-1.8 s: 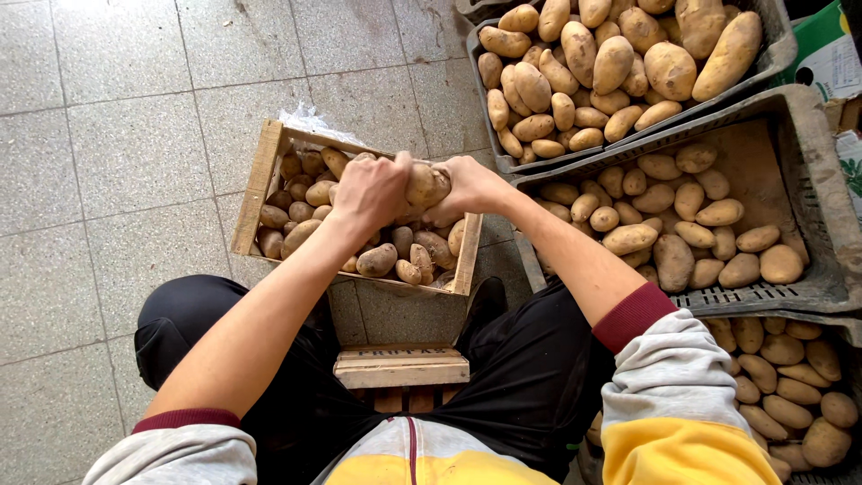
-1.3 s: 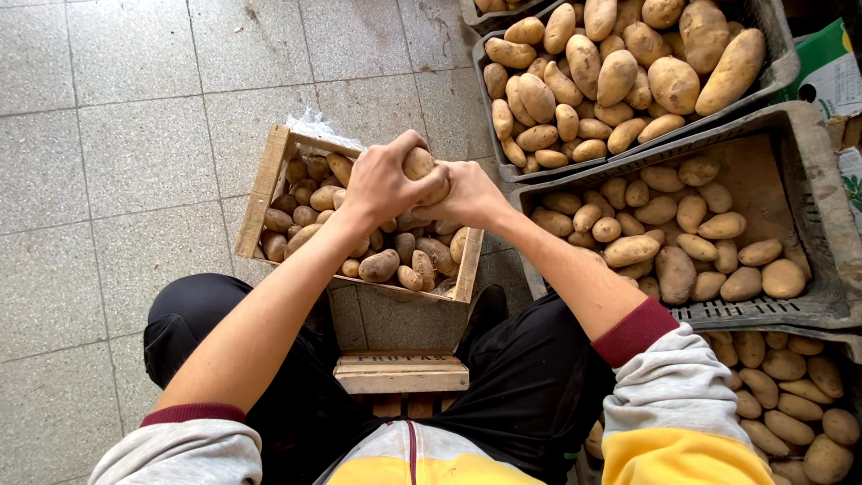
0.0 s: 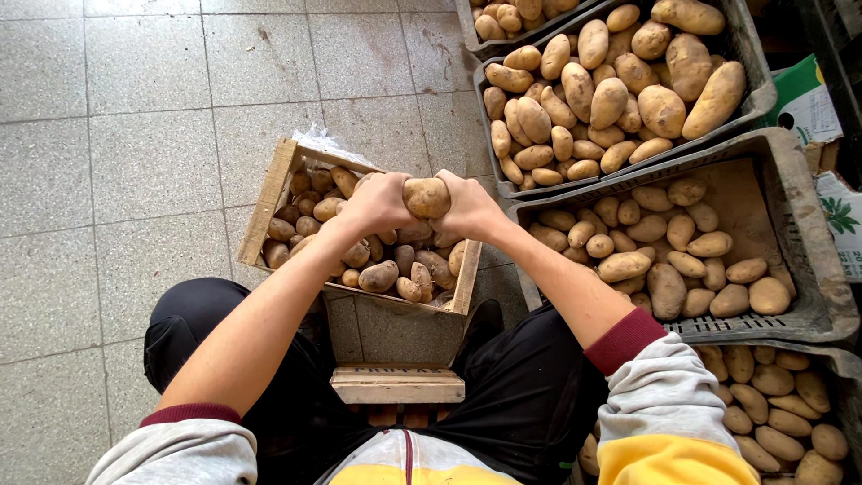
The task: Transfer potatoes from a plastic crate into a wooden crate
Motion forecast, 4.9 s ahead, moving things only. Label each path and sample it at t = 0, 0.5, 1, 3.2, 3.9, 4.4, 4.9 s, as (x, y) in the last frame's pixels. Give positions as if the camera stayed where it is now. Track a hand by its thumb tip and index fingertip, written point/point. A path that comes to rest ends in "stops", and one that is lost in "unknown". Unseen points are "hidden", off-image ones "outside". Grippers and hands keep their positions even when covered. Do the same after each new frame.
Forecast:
large oblong tan potato: (426, 197) (422, 197) (427, 202) (622, 38) stops
smooth oval yellow potato: hidden hidden hidden hidden hidden (372, 191) (433, 188)
left hand: (423, 225)/(413, 201) (422, 228)/(429, 200) (422, 232)/(410, 204) (386, 201)/(395, 182) (356, 170)/(350, 155) (367, 195)/(362, 167) (431, 211)/(414, 194)
right hand: (430, 224)/(432, 192) (436, 219)/(433, 197) (442, 217)/(429, 201) (584, 59)/(611, 31) (341, 219)/(348, 195) (368, 196)/(370, 179) (426, 213)/(428, 180)

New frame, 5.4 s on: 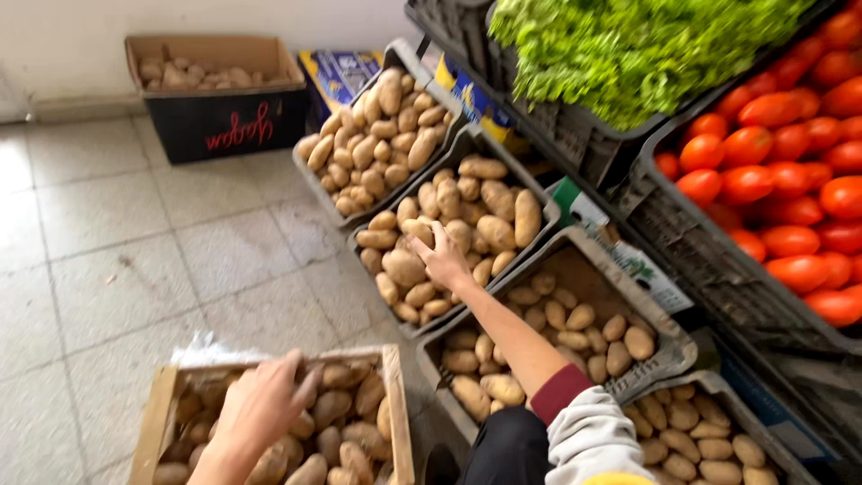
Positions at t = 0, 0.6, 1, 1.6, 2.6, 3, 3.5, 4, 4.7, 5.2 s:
smooth oval yellow potato: (419, 233) (468, 210) stops
elongated golden potato: hidden hidden (356, 446) (340, 418) (329, 374) (327, 376) (324, 367) (337, 377) (481, 170) (500, 170)
left hand: (319, 375)/(293, 384) (293, 373)/(277, 380) (276, 382)/(268, 382) (326, 447)/(317, 401) (316, 396)/(309, 369) (344, 398)/(309, 381) (328, 374)/(318, 371) (321, 361)/(321, 363) (309, 373)/(311, 374) unknown
right hand: (409, 239)/(422, 237) (410, 252)/(410, 237) (330, 482)/(342, 446) (342, 408)/(344, 405) (341, 364)/(353, 373) (319, 373)/(320, 361) (322, 364)/(320, 356) (327, 398)/(318, 386) (457, 189)/(465, 172) (454, 195)/(462, 171)

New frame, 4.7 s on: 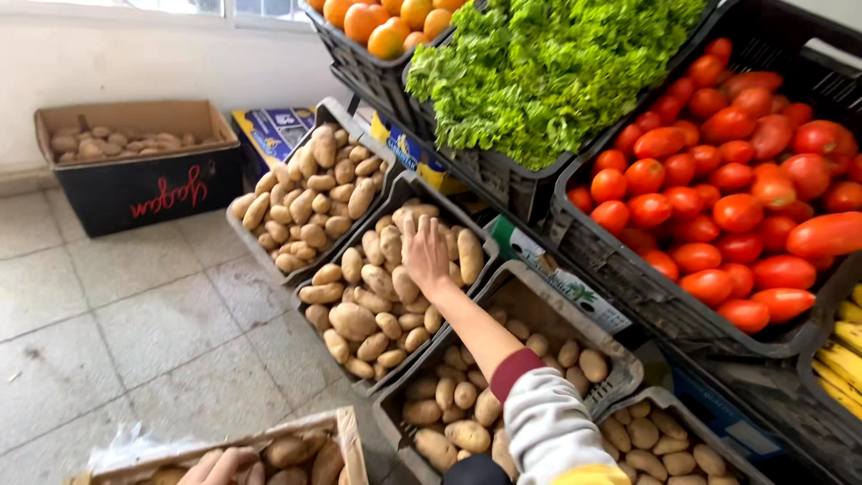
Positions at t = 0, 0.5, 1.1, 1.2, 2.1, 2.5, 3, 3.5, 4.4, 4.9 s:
elongated golden potato: (423, 217) (442, 215) stops
long dusty brown potato: hidden hidden hidden hidden (238, 476) (279, 453) (298, 462) (282, 476) (278, 455) (275, 456)
right hand: (402, 238)/(407, 221) (402, 241)/(407, 218) outside outside outside/(228, 471) (277, 472)/(272, 426) outside/(311, 468) (313, 464)/(298, 455) (301, 459)/(286, 435) (277, 445)/(271, 441)

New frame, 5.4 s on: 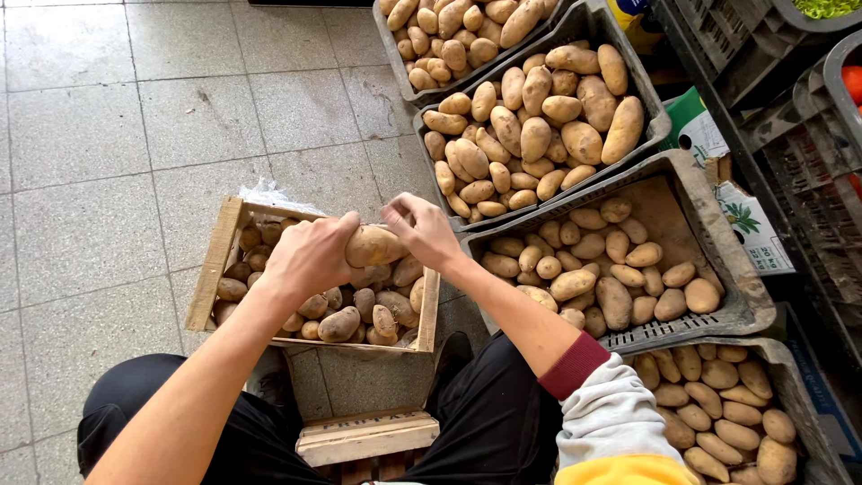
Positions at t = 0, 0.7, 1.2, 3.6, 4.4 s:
long dusty brown potato: (376, 245) (363, 242) (364, 221) (554, 50) (452, 73)
left hand: (349, 266)/(349, 239) (368, 270)/(347, 245) (381, 247)/(365, 226) (324, 234)/(331, 222) (356, 261)/(347, 237)
right hand: (381, 214)/(383, 218) (387, 209)/(394, 248) (394, 198)/(393, 240) (526, 64)/(545, 30) (454, 68)/(451, 57)

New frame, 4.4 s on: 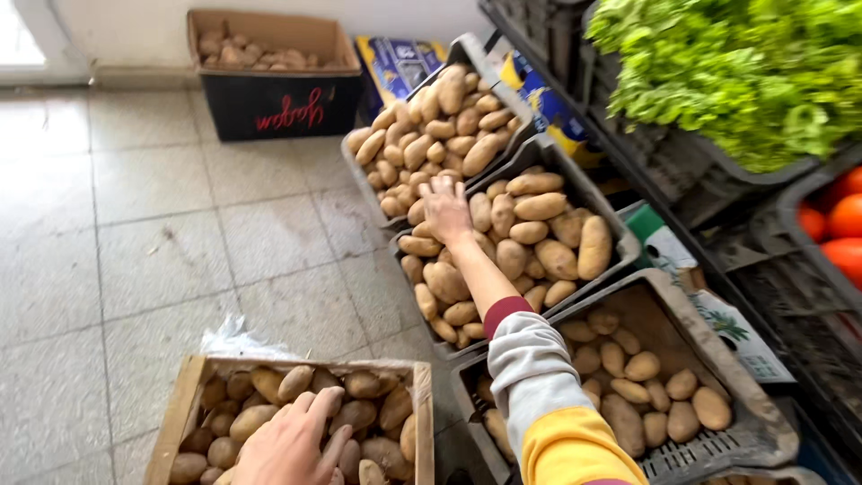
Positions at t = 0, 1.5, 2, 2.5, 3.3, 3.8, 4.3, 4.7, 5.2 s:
dirt-streaked oblong potato: (374, 475) (374, 475) outside (347, 409) (363, 401) (358, 407) (373, 401) (385, 404) (383, 418)
left hand: (350, 431)/(337, 400) (297, 412)/(305, 386) (267, 397)/(280, 389) (360, 440)/(327, 411) (381, 398)/(366, 407) (351, 368)/(359, 385) (387, 396)/(366, 384) (410, 427)/(382, 389) (385, 389)/(371, 427)
right hand: (430, 201)/(426, 192) (483, 210)/(472, 208) outside/(361, 449) (341, 399)/(353, 409) (356, 427)/(365, 385) (343, 424)/(354, 389) (386, 371)/(368, 379) (392, 367)/(367, 391) (382, 395)/(370, 395)

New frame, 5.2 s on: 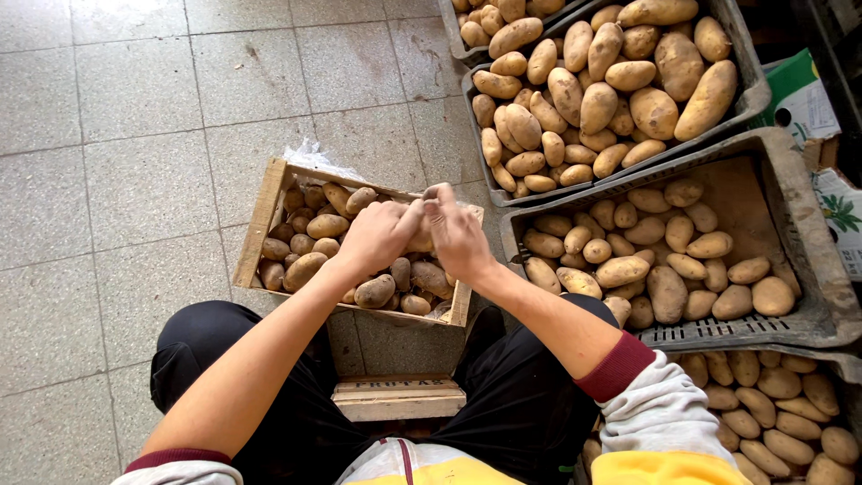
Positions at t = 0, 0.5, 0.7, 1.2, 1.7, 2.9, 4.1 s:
dirt-streaked oblong potato: (423, 229) (413, 221) (418, 228) (430, 201) (430, 192) (561, 75) hidden
left hand: (428, 206)/(413, 240) (433, 241)/(421, 212) (428, 217)/(417, 226) (443, 216)/(415, 207) (421, 210)/(412, 195) (415, 210)/(402, 213) (388, 201)/(377, 193)
right hand: (422, 201)/(413, 206) (436, 181)/(422, 199) (425, 194)/(411, 209) (442, 160)/(425, 184) (422, 179)/(413, 207) (527, 101)/(539, 71) (548, 125)/(550, 116)

